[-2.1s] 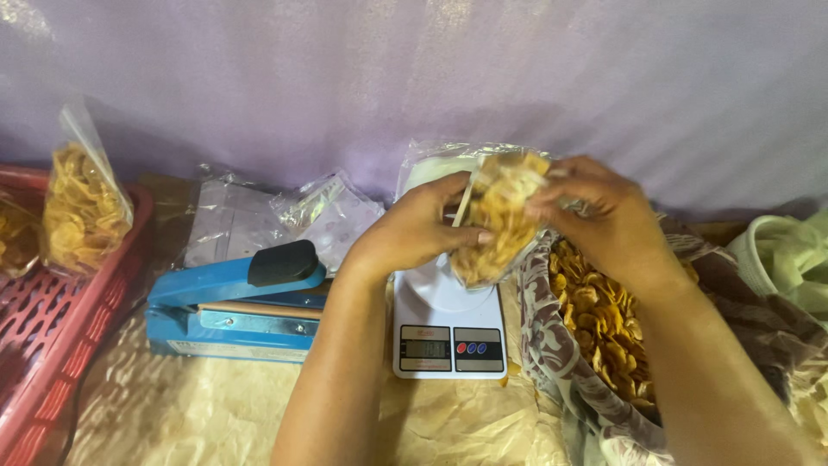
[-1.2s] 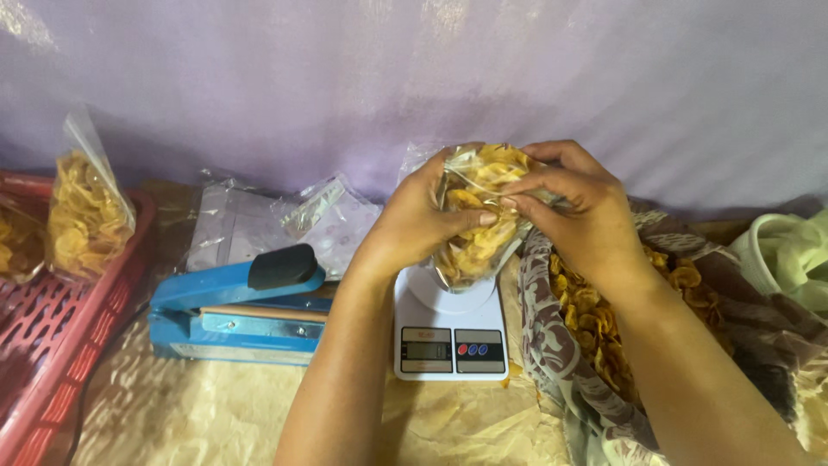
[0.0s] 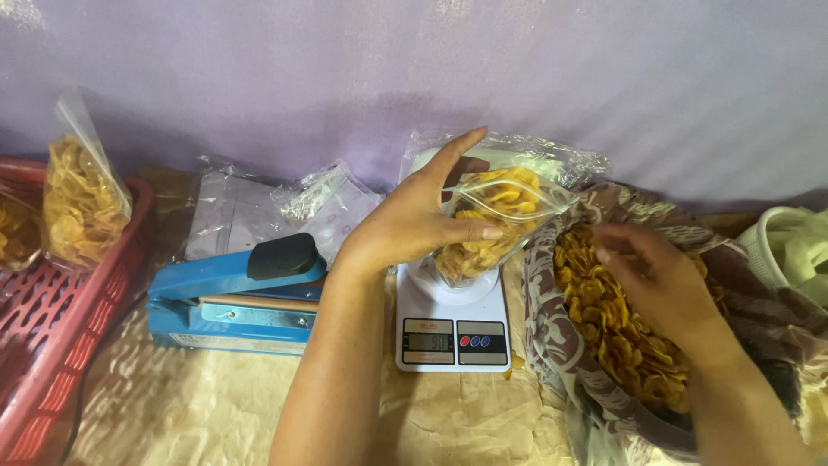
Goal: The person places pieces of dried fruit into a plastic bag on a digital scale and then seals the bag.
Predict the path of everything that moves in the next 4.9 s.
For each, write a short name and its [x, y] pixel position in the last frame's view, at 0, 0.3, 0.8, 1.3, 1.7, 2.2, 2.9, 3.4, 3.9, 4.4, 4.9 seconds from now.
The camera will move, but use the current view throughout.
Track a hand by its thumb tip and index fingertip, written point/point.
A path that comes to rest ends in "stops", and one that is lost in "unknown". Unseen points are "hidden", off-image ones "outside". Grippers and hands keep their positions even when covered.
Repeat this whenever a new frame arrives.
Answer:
yellow banana chip: hidden hidden hidden hidden [628, 216] [590, 179] [612, 204] [616, 250] [612, 250] hidden hidden
left hand: [499, 238]/[485, 127] [501, 235]/[486, 125] [501, 236]/[486, 124] [499, 228]/[484, 122] [494, 210]/[473, 118] [509, 189]/[518, 139] [579, 235]/[599, 192] [605, 270]/[617, 240] [598, 268]/[612, 240] [595, 280]/[606, 247] [587, 296]/[599, 265]
right hand: [596, 257]/[595, 228] [594, 338]/[590, 279] [612, 318]/[611, 283] [647, 287]/[641, 268] [650, 215]/[637, 196] [614, 167]/[601, 154] [614, 225]/[616, 180] [622, 265]/[615, 227] [617, 266]/[608, 230] [611, 298]/[617, 283] [636, 304]/[623, 288]

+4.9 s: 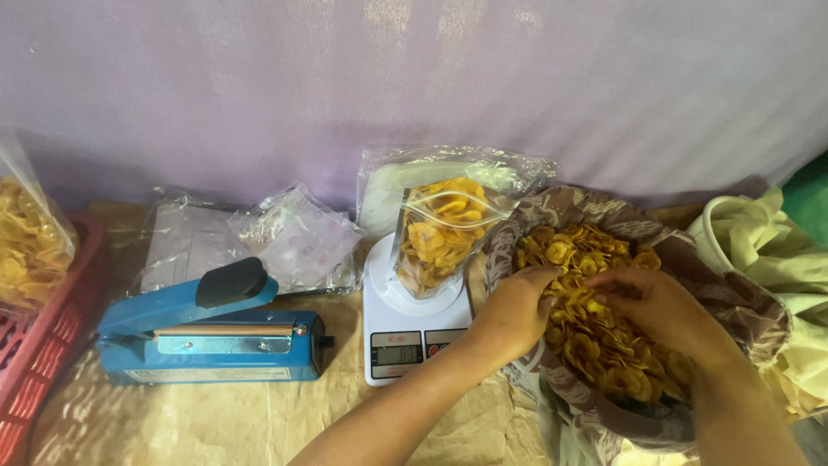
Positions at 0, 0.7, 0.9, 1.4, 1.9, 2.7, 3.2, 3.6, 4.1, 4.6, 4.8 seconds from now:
yellow banana chip: hidden [578, 283] [574, 282] [583, 285] [580, 282] [541, 177] hidden hidden hidden hidden hidden
left hand: [550, 298]/[559, 267] [569, 295]/[561, 277] [571, 293]/[553, 267] [573, 293]/[558, 274] [571, 304]/[573, 278] [589, 322]/[591, 303] [440, 263]/[445, 236] [389, 204]/[383, 175] [415, 216]/[408, 186] [410, 216]/[402, 187] [409, 222]/[404, 187]
right hand: [601, 302]/[587, 287] [598, 280]/[592, 270] [596, 282]/[590, 269] [613, 272]/[602, 261] [597, 285]/[589, 272] [558, 176]/[555, 156] [584, 221]/[571, 206] [579, 336]/[592, 293] [618, 307]/[613, 291] [629, 302]/[616, 275] [631, 302]/[616, 276]

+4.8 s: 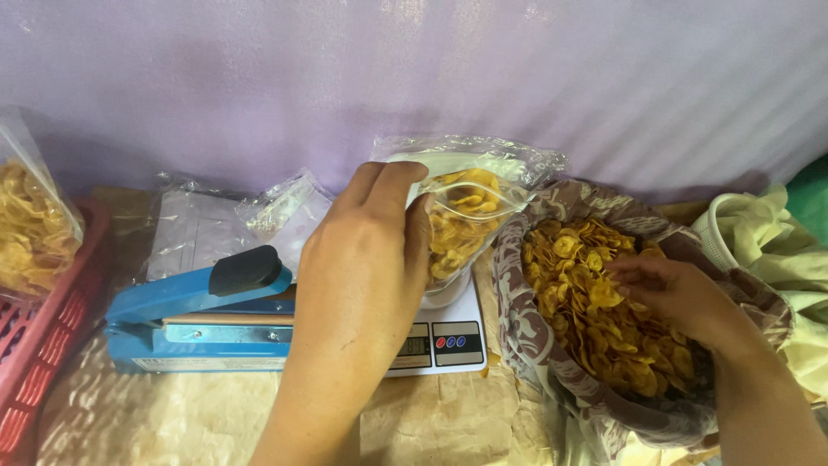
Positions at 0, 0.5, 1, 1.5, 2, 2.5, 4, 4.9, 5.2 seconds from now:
yellow banana chip: hidden hidden hidden [584, 257] [569, 277] [564, 274] [564, 275] [572, 274] [570, 277]
left hand: [421, 205]/[417, 170] [425, 209]/[421, 177] [447, 220]/[449, 187] [571, 266]/[574, 245] [561, 271]/[565, 269] [552, 270]/[558, 265] [557, 265]/[561, 263] [564, 270]/[571, 256] [566, 276]/[572, 267]
right hand: [625, 293]/[610, 268] [596, 302]/[605, 282] [624, 276]/[617, 273] [596, 272]/[586, 259] [583, 295]/[576, 258] [575, 296]/[576, 262] [581, 299]/[570, 272] [586, 291]/[584, 266] [576, 290]/[579, 273]

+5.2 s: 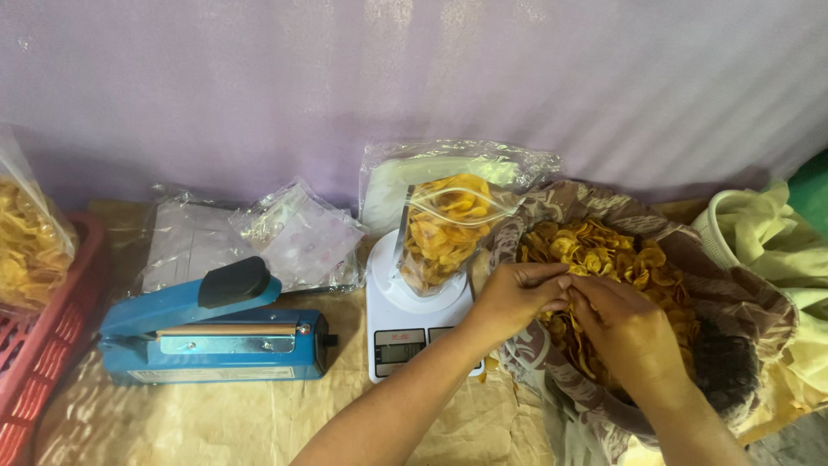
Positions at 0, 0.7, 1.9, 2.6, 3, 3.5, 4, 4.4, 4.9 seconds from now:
yellow banana chip: hidden hidden hidden [650, 260] [508, 154] hidden hidden hidden hidden
left hand: [565, 281]/[573, 271] [554, 281]/[568, 268] [556, 279]/[565, 272] [559, 253]/[572, 228] [356, 158]/[344, 116] [349, 154]/[336, 118] [371, 161]/[358, 122] [394, 139]/[388, 107] [371, 169]/[370, 136]
right hand: [575, 296]/[577, 279] [597, 298]/[583, 278] [619, 255]/[618, 241] [645, 272]/[649, 263] [506, 176]/[496, 144] [523, 186]/[516, 164] [591, 248]/[593, 220] [533, 217]/[524, 196] [468, 190]/[463, 183]

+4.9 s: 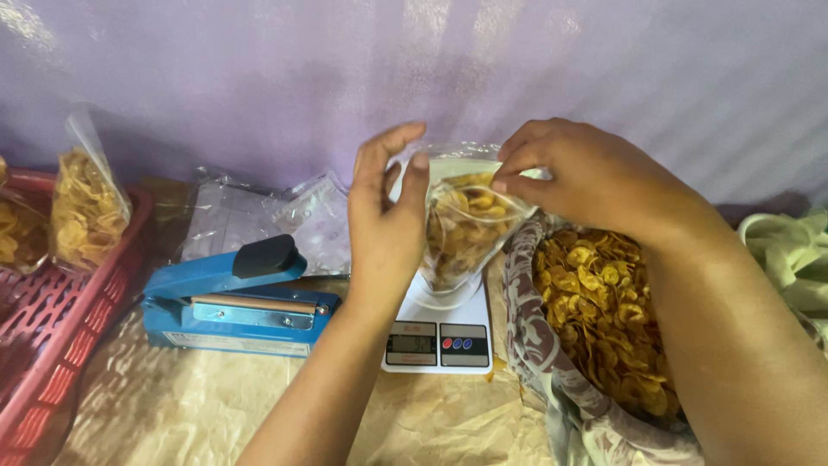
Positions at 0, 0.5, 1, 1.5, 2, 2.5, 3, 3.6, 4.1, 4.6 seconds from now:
clear zip bag of banana chips: [468, 230] [467, 236] [473, 227] [473, 227] [466, 237] [447, 238] [458, 227] [449, 218] stops
left hand: [421, 162]/[424, 133] [427, 210]/[429, 191] [400, 201]/[407, 188] [419, 211]/[419, 189] [435, 218]/[443, 203] [403, 208]/[415, 198] [419, 182]/[425, 176] [441, 173]/[448, 169] [443, 206]/[441, 171] [455, 195]/[432, 153]
right hand: [504, 190]/[500, 184] [483, 206]/[478, 199] [640, 211]/[640, 196] [560, 255]/[559, 222] [516, 210]/[502, 204] [503, 214]/[492, 202] [510, 181]/[502, 173] [482, 176]/[482, 169] [521, 164]/[501, 155] [514, 163]/[524, 147]

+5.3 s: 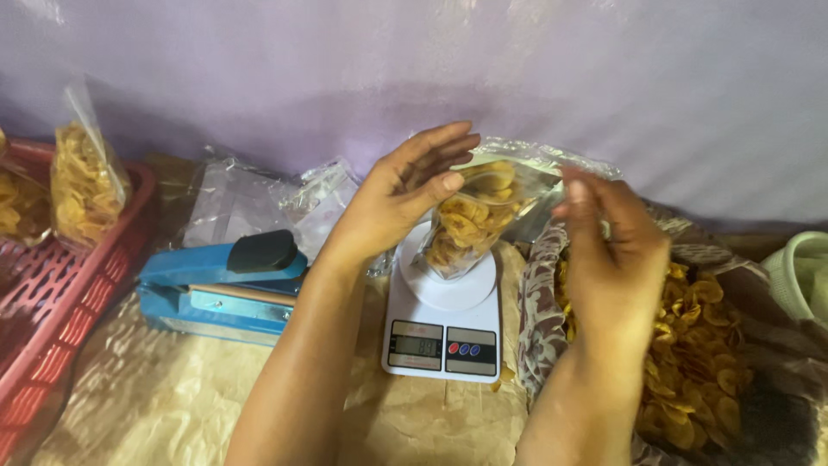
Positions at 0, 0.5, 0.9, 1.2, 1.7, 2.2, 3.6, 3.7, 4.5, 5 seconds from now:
clear zip bag of banana chips: [476, 214] [480, 208] [480, 209] [474, 219] [475, 228] [475, 228] [455, 241] [456, 242] [476, 247] [481, 255]
left hand: [461, 182]/[468, 128] [464, 171]/[482, 157] [459, 170]/[484, 146] [464, 179]/[488, 157] [476, 216]/[482, 136] [479, 218]/[484, 137] [465, 194]/[473, 189] [466, 191]/[474, 186] [491, 199]/[494, 183] [501, 203]/[497, 198]
right hand: [572, 198]/[567, 182] [536, 203]/[563, 155] [550, 187]/[568, 154] [539, 185]/[548, 151] [585, 194]/[610, 138] [589, 188]/[613, 140] [499, 204]/[504, 182] [504, 204]/[507, 186] [524, 198]/[531, 182] [521, 200]/[522, 186]

